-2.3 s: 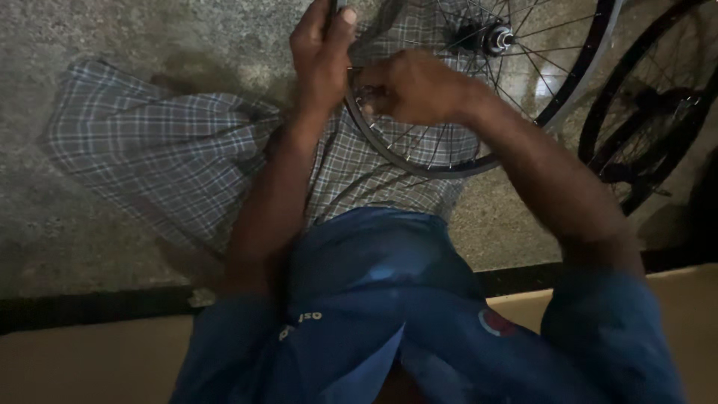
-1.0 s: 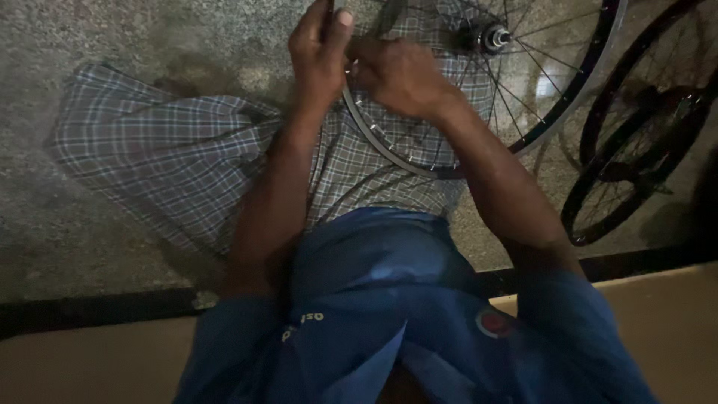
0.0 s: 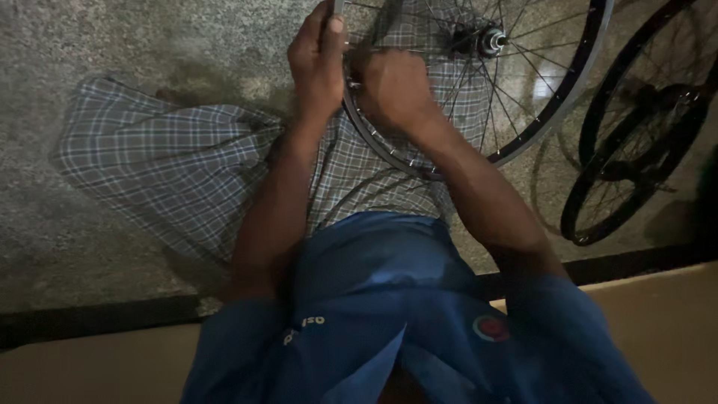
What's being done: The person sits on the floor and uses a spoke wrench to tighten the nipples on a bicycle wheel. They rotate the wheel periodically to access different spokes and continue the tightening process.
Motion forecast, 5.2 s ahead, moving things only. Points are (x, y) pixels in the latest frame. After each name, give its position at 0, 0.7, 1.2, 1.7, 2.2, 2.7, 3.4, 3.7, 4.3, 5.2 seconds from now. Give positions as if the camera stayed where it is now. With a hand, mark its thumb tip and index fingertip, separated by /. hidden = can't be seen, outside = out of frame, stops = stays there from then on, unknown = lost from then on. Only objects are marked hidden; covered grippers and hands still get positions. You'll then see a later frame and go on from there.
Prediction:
round metal spoke wrench: (353, 74) (359, 80) (361, 82) (358, 82) (356, 83) (357, 81) (356, 83) (355, 80) (364, 75) (365, 82)
left hand: (337, 24)/outside (351, 28)/outside (351, 29)/outside (350, 30)/outside (347, 34)/(339, 2) (348, 33)/(344, 6) (346, 30)/(341, 6) (343, 31)/(333, 5) (349, 35)/(339, 4) (343, 34)/outside
right hand: (362, 77)/(358, 63) (363, 93)/(353, 67) (361, 80)/(368, 64) (358, 80)/(355, 64) (356, 87)/(363, 67) (364, 74)/(358, 61) (354, 84)/(361, 64) (360, 104)/(356, 87) (369, 75)/(367, 69) (382, 118)/(371, 100)

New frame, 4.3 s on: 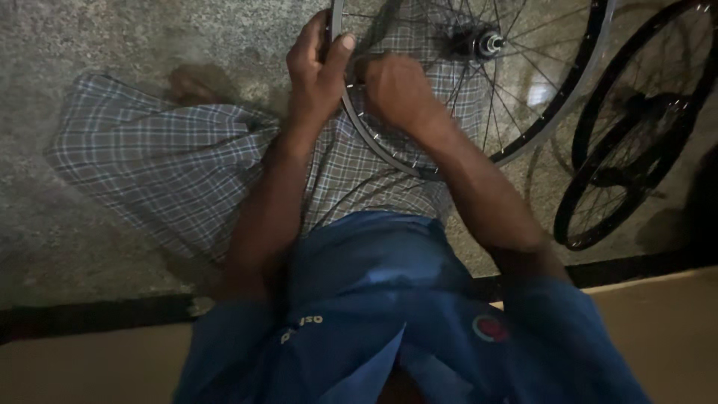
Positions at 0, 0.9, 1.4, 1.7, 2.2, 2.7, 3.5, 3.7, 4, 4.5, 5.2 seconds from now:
bicycle wheel with black and silver rim: (479, 44) (467, 40) (473, 41) (472, 48) (468, 49) (474, 47) (468, 44) (473, 50) (474, 49) (471, 52) (468, 56)
round metal spoke wrench: (361, 81) (363, 88) (364, 92) (361, 93) (354, 98) (352, 89) (356, 108) (356, 105) (356, 99) (357, 90) (348, 83)
left hand: (347, 41)/(338, 12) (341, 40)/(335, 3) (337, 35)/outside (338, 34)/outside (333, 26)/(341, 21) (341, 38)/(340, 7) (344, 20)/(345, 22) (345, 28)/(349, 25) (346, 28)/(346, 40) (346, 29)/(346, 33) (332, 31)/(341, 6)
right hand: (367, 81)/(364, 75) (379, 122)/(369, 105) (374, 101)/(371, 89) (364, 112)/(363, 101) (358, 116)/(351, 97) (348, 87)/(355, 92) (358, 113)/(346, 95) (361, 108)/(359, 112) (384, 91)/(378, 76) (361, 104)/(362, 96) (351, 96)/(358, 97)

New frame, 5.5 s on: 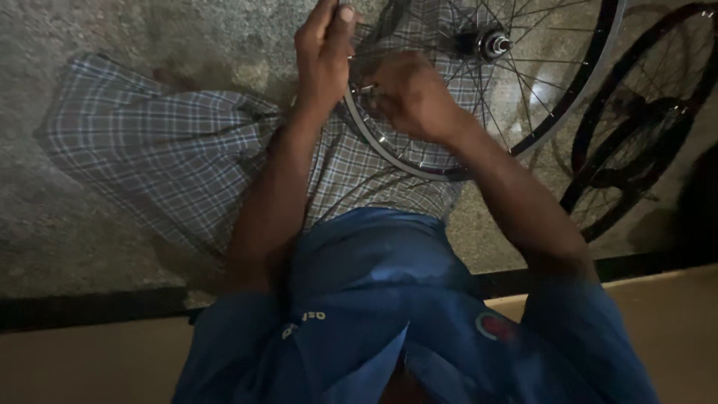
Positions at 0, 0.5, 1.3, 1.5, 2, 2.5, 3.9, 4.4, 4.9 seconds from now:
round metal spoke wrench: (363, 90) (367, 87) (373, 83) (368, 89) (372, 95) (366, 78) (372, 96) (378, 85) (365, 82)
left hand: (345, 15)/outside (357, 14)/outside (342, 12)/outside (344, 5)/outside (350, 8)/outside (342, 11)/outside (348, 6)/(355, 3) (347, 10)/outside outside
right hand: (370, 102)/(364, 85) (397, 87)/(384, 75) (378, 96)/(370, 85) (370, 102)/(366, 92) (375, 112)/(379, 100) (380, 85)/(374, 73) (371, 109)/(365, 80) (375, 101)/(385, 94) (375, 107)/(373, 96)

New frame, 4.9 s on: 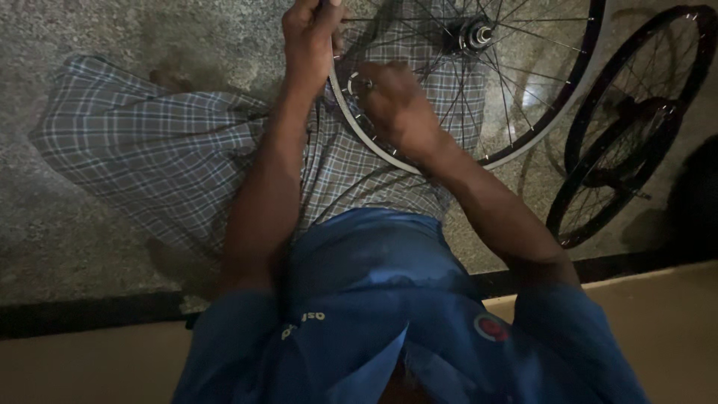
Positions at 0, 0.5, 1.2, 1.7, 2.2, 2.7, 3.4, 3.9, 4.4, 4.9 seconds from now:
round metal spoke wrench: (359, 85) (357, 89) (357, 93) (357, 96) (364, 90) (362, 94) (358, 101) (348, 84) (357, 96) (354, 97)
left hand: (335, 0)/(344, 4) outside (347, 8)/outside (336, 1)/outside (345, 9)/outside (351, 19)/outside (340, 7)/outside (344, 7)/outside (344, 8)/outside (343, 3)/(341, 26)
right hand: (369, 110)/(367, 98) (366, 113)/(356, 94) (381, 72)/(372, 63) (358, 99)/(356, 85) (362, 101)/(362, 89) (388, 74)/(381, 64) (362, 107)/(360, 95) (352, 86)/(359, 87) (373, 107)/(350, 80) (375, 87)/(357, 81)

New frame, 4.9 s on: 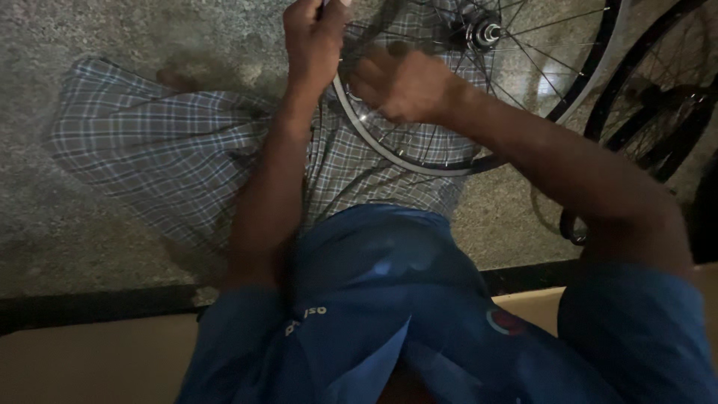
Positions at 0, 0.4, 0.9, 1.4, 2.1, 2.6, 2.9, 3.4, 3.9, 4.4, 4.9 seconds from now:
bicycle wheel with black and silver rim: (478, 30) (481, 28) (474, 28) (476, 33) (475, 28) (482, 38) (485, 39) (489, 40) (483, 35) stops
round metal spoke wrench: (356, 91) (354, 84) (362, 98) (346, 79) (357, 85) (367, 94) (364, 93) (356, 88) (363, 89) (370, 91) (364, 98)
left hand: outside/(342, 19) (341, 3)/(343, 1) (340, 2)/outside (339, 7)/outside outside/(328, 25) outside/(351, 24) outside/(351, 16) (351, 10)/outside (353, 5)/(350, 27) (354, 5)/(341, 37) (346, 1)/(337, 32)
right hand: (377, 81)/(359, 74) (382, 98)/(383, 90) (368, 102)/(353, 84) (354, 78)/(355, 72) (370, 104)/(354, 83) (371, 115)/(373, 74) (369, 108)/(372, 78) (353, 92)/(373, 91) (393, 98)/(385, 86) (386, 110)/(385, 102) (365, 101)/(359, 91)

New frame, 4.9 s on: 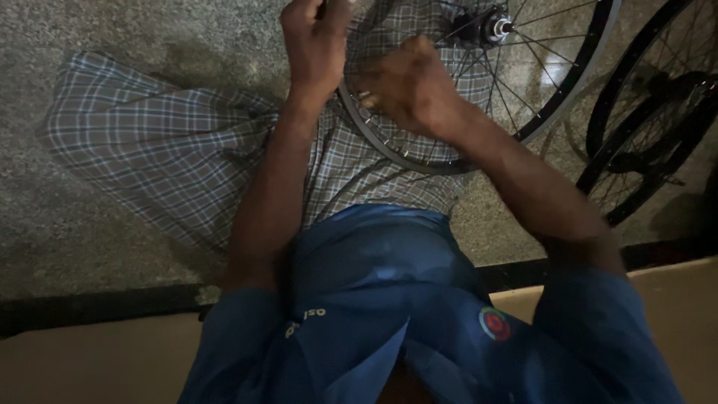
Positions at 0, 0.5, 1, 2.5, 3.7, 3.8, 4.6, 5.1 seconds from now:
round metal spoke wrench: (362, 93) (346, 73) (361, 94) (347, 82) (381, 80) (388, 83) (352, 82) (359, 103)
left hand: outside/(333, 24) (335, 7)/(342, 17) outside/(336, 22) (336, 4)/outside (351, 6)/(350, 24) (354, 5)/(355, 17) (347, 8)/outside (341, 2)/(348, 16)
right hand: (364, 96)/(357, 85) (354, 90)/(353, 83) (376, 92)/(358, 76) (350, 94)/(374, 94) (374, 101)/(385, 82) (386, 98)/(386, 81) (359, 81)/(366, 80) (360, 110)/(356, 80)

